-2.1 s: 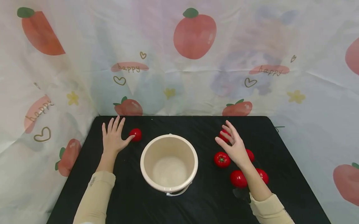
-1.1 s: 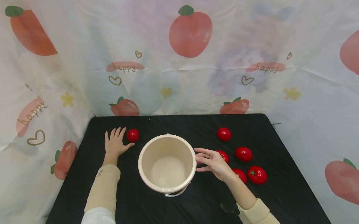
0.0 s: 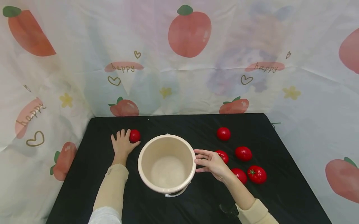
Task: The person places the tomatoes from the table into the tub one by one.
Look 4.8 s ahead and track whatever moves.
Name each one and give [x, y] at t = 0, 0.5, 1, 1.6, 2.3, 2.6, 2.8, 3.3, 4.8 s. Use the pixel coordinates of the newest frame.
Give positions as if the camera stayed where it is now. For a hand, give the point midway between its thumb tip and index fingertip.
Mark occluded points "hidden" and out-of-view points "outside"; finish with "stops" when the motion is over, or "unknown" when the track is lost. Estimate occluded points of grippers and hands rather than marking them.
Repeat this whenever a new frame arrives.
red tomato: [134, 136] [133, 125] [146, 125] [171, 156] [176, 166] [176, 167] [176, 167] [176, 171] [176, 171]
left hand: [141, 135] [141, 124] [153, 125] [179, 155] [184, 165] [184, 167] [184, 168] [184, 168] [148, 155]

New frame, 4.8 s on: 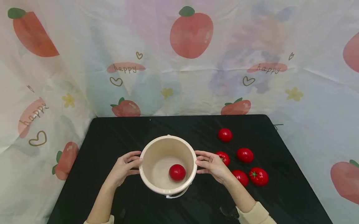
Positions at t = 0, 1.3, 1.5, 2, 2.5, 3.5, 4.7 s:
red tomato: [259, 177] [259, 177] [259, 177] [259, 177] [257, 176] [216, 140] [160, 163]
right hand: [201, 156] [243, 160] [256, 168] [260, 175] [262, 177] [221, 140] [166, 163]

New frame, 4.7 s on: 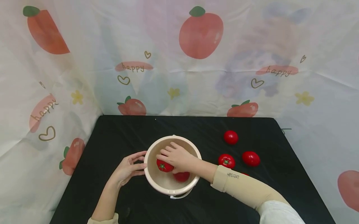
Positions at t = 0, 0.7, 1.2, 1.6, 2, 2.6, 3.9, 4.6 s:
red tomato: [165, 163] [166, 166] [165, 167] [164, 167] [162, 172] stops
right hand: [170, 163] [172, 167] [171, 166] [170, 165] [174, 159] [221, 150] [249, 184] [249, 181]

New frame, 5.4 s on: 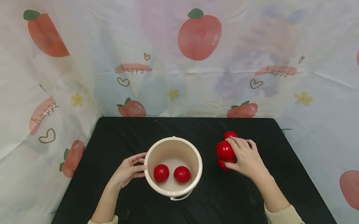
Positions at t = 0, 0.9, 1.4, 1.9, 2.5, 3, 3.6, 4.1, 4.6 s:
red tomato: [225, 151] [174, 155] [170, 160] stops
right hand: [232, 151] [182, 155] [177, 160] [176, 158] [177, 157] [177, 157] [201, 140] [245, 140] [257, 155]

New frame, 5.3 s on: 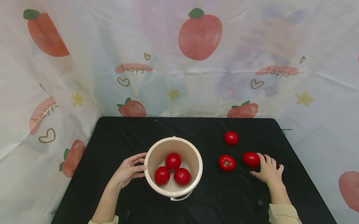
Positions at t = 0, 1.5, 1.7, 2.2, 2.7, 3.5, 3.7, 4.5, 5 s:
red tomato: [251, 160] [233, 139] [220, 138] [182, 153] [170, 170] [171, 183] stops
right hand: [259, 163] [240, 140] [227, 138] [190, 152] [176, 170] [177, 182] [177, 183] [187, 147] [220, 144]

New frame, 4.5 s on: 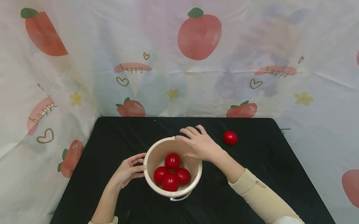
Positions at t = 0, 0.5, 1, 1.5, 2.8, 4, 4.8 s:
red tomato: [226, 163] [226, 163] [226, 163] [226, 163] [203, 142] [165, 162] [162, 163]
right hand: [187, 147] [220, 144] [230, 159] [231, 163] [209, 142] [172, 162] [169, 161]

